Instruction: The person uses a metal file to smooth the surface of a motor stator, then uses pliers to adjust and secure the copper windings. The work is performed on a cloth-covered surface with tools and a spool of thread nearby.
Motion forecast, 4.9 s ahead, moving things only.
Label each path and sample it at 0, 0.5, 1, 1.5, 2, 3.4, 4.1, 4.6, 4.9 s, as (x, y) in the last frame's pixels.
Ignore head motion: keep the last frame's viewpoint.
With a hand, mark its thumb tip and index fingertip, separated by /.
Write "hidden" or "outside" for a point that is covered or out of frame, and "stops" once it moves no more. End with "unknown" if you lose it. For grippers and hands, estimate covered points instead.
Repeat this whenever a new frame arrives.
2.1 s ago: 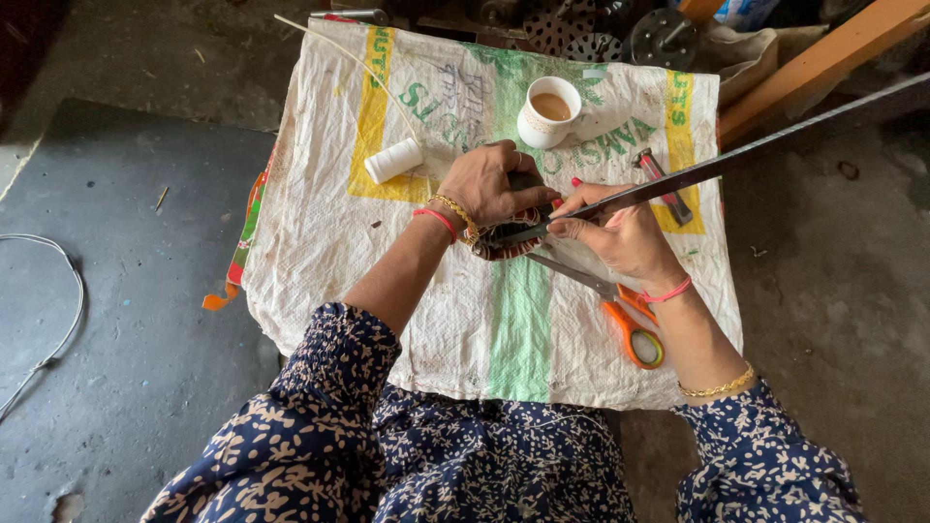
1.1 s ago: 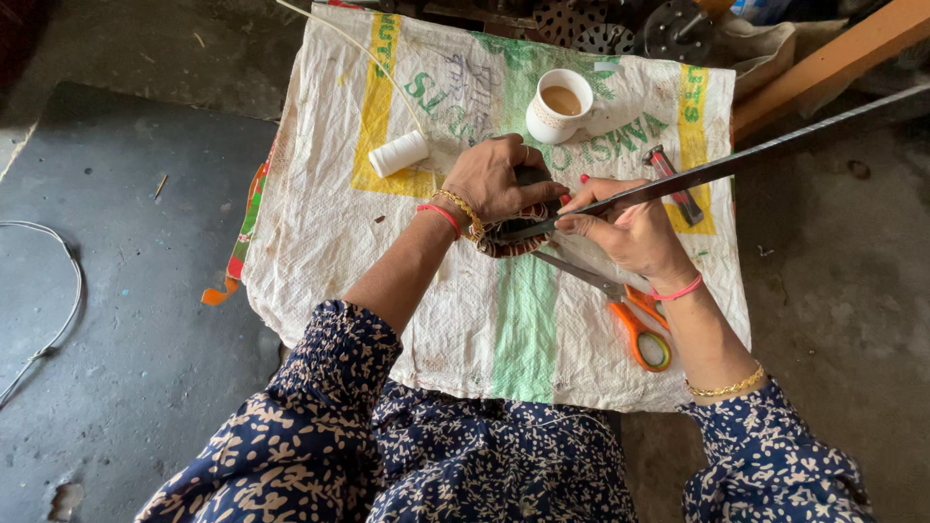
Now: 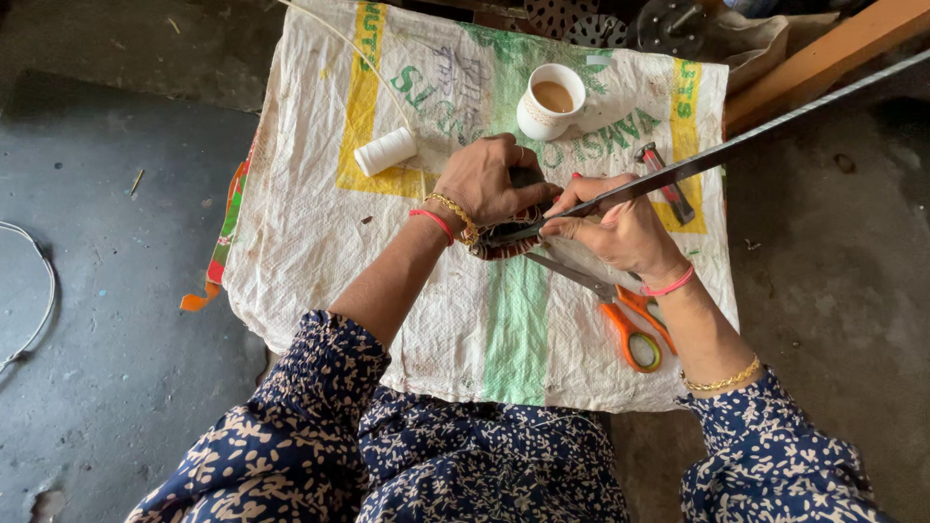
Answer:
long flat dark metal file: (695, 164) (699, 204) (726, 294) (709, 284) (687, 309) (609, 249) stops
left hand: (547, 192)/(532, 182) (552, 195)/(527, 179) (551, 174)/(519, 179) (550, 174)/(520, 177) (550, 173)/(520, 175) (546, 179)/(506, 160) (549, 180)/(524, 156) (539, 175)/(518, 153) (538, 176)/(516, 159)
right hand: (545, 230)/(556, 221) (546, 238)/(553, 231) (566, 227)/(570, 224) (544, 220)/(545, 219) (541, 233)/(533, 231) (569, 254)/(567, 264) (563, 245)/(538, 224) (508, 295)/(499, 263) (546, 246)/(532, 206)

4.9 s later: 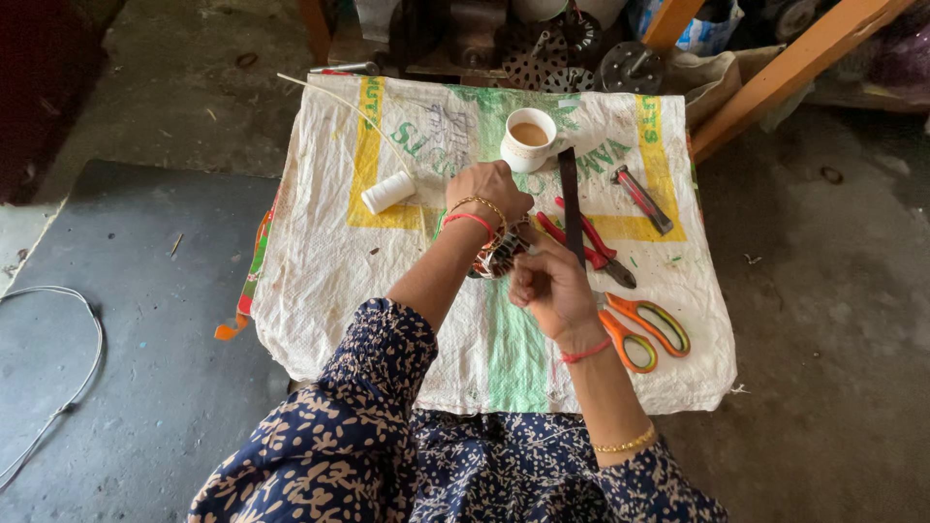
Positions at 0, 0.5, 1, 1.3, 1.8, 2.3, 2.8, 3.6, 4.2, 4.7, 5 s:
long flat dark metal file: (574, 240) (580, 260) (583, 264) (586, 273) (577, 271) (675, 252) (660, 221) (667, 228) (656, 191) (654, 200) (655, 200)
motor stator with copper windings and lead wires: (496, 244) (530, 231) (517, 240) (504, 230) stops
left hand: (520, 199)/(501, 188) (567, 218)/(511, 162) (518, 267)/(506, 199) (488, 217)/(496, 180) (537, 217)/(502, 197) (529, 200)/(518, 197) (536, 206)/(528, 207) stops
right hand: (528, 256)/(513, 224) (563, 283)/(591, 266) (559, 319)/(602, 299) (572, 314)/(596, 305) (573, 310)/(581, 299) (569, 253)/(566, 249) (539, 242)/(542, 238) (533, 244)/(520, 241) (520, 240)/(515, 244) stops

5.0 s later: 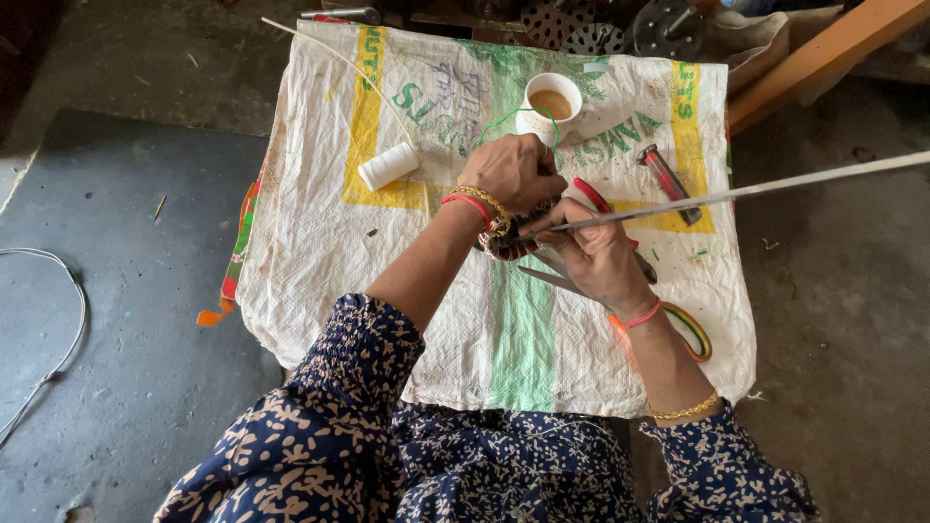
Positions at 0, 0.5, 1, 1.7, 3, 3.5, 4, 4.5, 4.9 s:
long flat dark metal file: (705, 199) (702, 270) (713, 241) (716, 229) (715, 278) (671, 302) (669, 309) (634, 330) (678, 363)
right hand: (540, 231)/(532, 233) (539, 244)/(527, 238) (538, 239)/(530, 232) (530, 241)/(523, 236) (540, 241)/(535, 229) (531, 225)/(537, 221) (530, 227)/(534, 230) (522, 231)/(529, 236) (534, 250)/(536, 244)

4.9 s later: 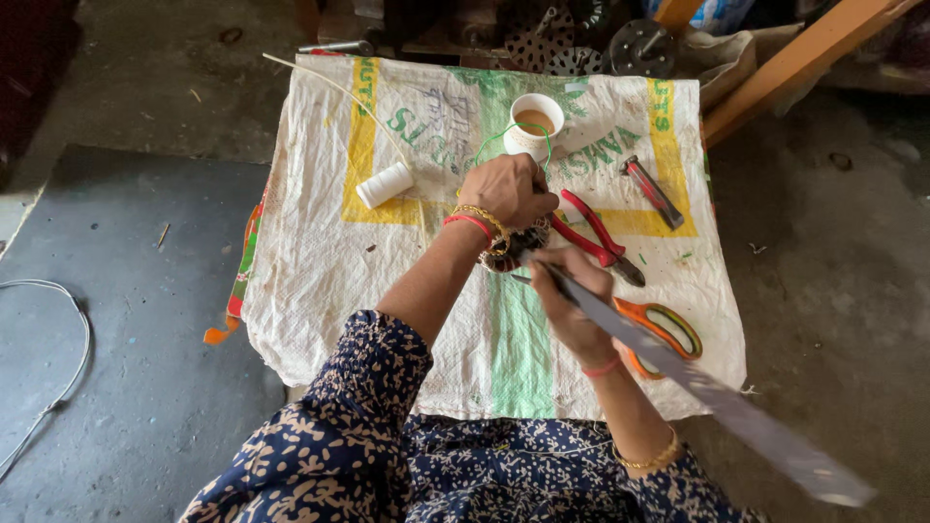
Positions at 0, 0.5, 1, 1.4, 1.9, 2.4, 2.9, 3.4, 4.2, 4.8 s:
long flat dark metal file: (676, 368) (681, 245) (604, 237) (595, 241) stops
motor stator with copper windings and lead wires: (510, 234) (511, 235) (511, 233) (513, 233) (511, 231) (508, 232) (503, 242) (519, 260) (508, 250) (513, 250)
left hand: (548, 201)/(537, 193) (545, 192)/(525, 189) (544, 186)/(520, 178) (544, 188)/(520, 181) (545, 192)/(533, 189) (544, 186)/(530, 184) (513, 210)/(534, 202) (506, 184)/(506, 181) (507, 186)/(469, 154) (517, 214)/(488, 195)
right hand: (530, 263)/(532, 257) (608, 252)/(612, 259) (575, 237)/(570, 264) (546, 282)/(539, 252) (520, 278)/(522, 278) (509, 285)/(514, 272) (506, 329)/(494, 273) (578, 217)/(564, 222) (564, 233)/(554, 218) (564, 230)/(556, 221)

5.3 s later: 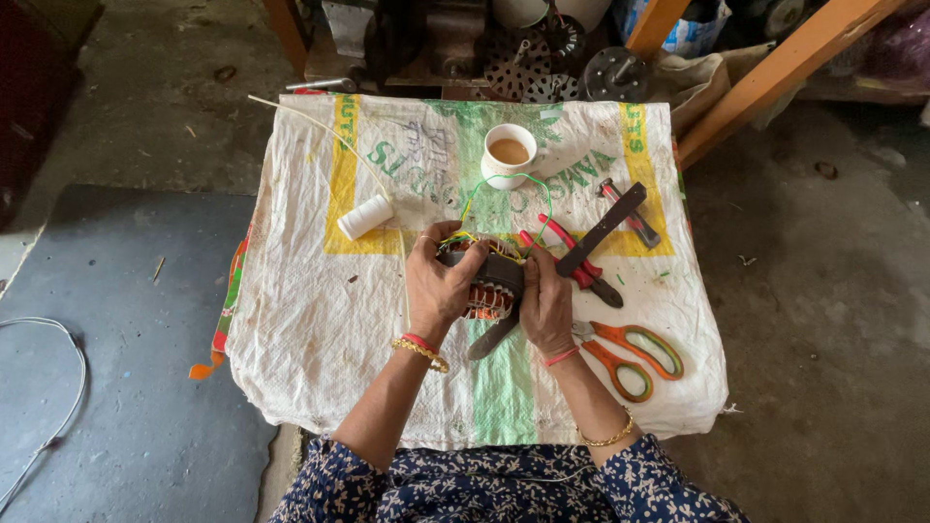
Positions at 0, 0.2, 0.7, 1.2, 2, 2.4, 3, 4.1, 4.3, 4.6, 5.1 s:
left hand: (480, 246)/(458, 228) (480, 245)/(458, 229) (478, 247)/(456, 232) (481, 251)/(456, 235) (478, 246)/(456, 234) (480, 246)/(458, 233) (479, 246)/(458, 234) (447, 229)/(454, 224) (466, 244)/(460, 207) (454, 213)/(459, 174) (452, 189)/(441, 178)
right hand: (531, 259)/(525, 252) (534, 260)/(529, 248) (530, 262)/(527, 260) (534, 263)/(529, 265) (531, 261)/(526, 265) (531, 260)/(527, 264) (531, 259)/(527, 265) (531, 259)/(526, 258) (531, 253)/(523, 252) (492, 243)/(501, 230) (472, 235)/(478, 237)

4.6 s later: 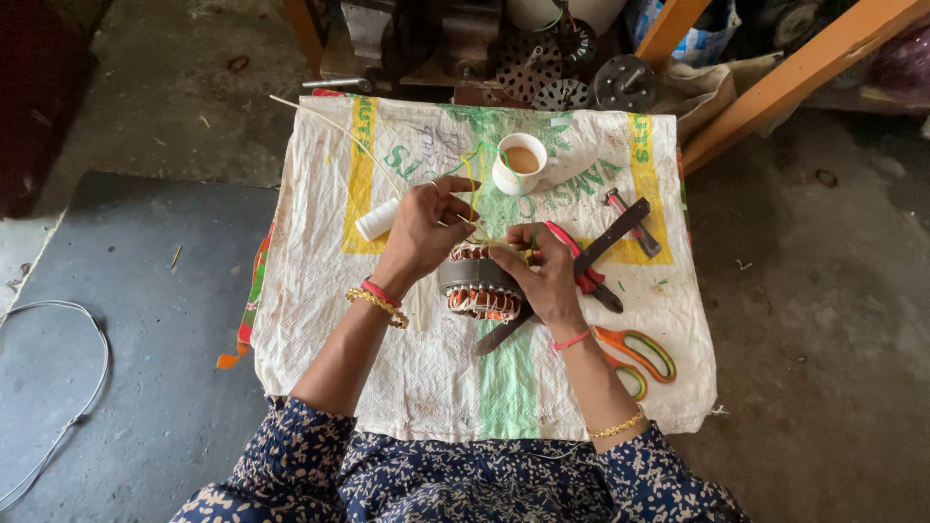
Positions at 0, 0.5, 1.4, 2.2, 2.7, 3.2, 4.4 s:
motor stator with copper windings and lead wires: (482, 282) (480, 286) (481, 281) (480, 276) (488, 286) (487, 305) (481, 282)
left hand: (467, 227)/(472, 189) (467, 207)/(456, 194) (453, 233)/(433, 213) (417, 230)/(437, 221) (462, 253)/(451, 291) (474, 293)/(471, 302) (454, 327)/(417, 253)
right hand: (501, 254)/(510, 242) (483, 248)/(488, 249) (563, 229)/(560, 227) (616, 253)/(598, 217) (526, 251)/(516, 265) (517, 277)/(507, 273) (564, 259)/(582, 268)

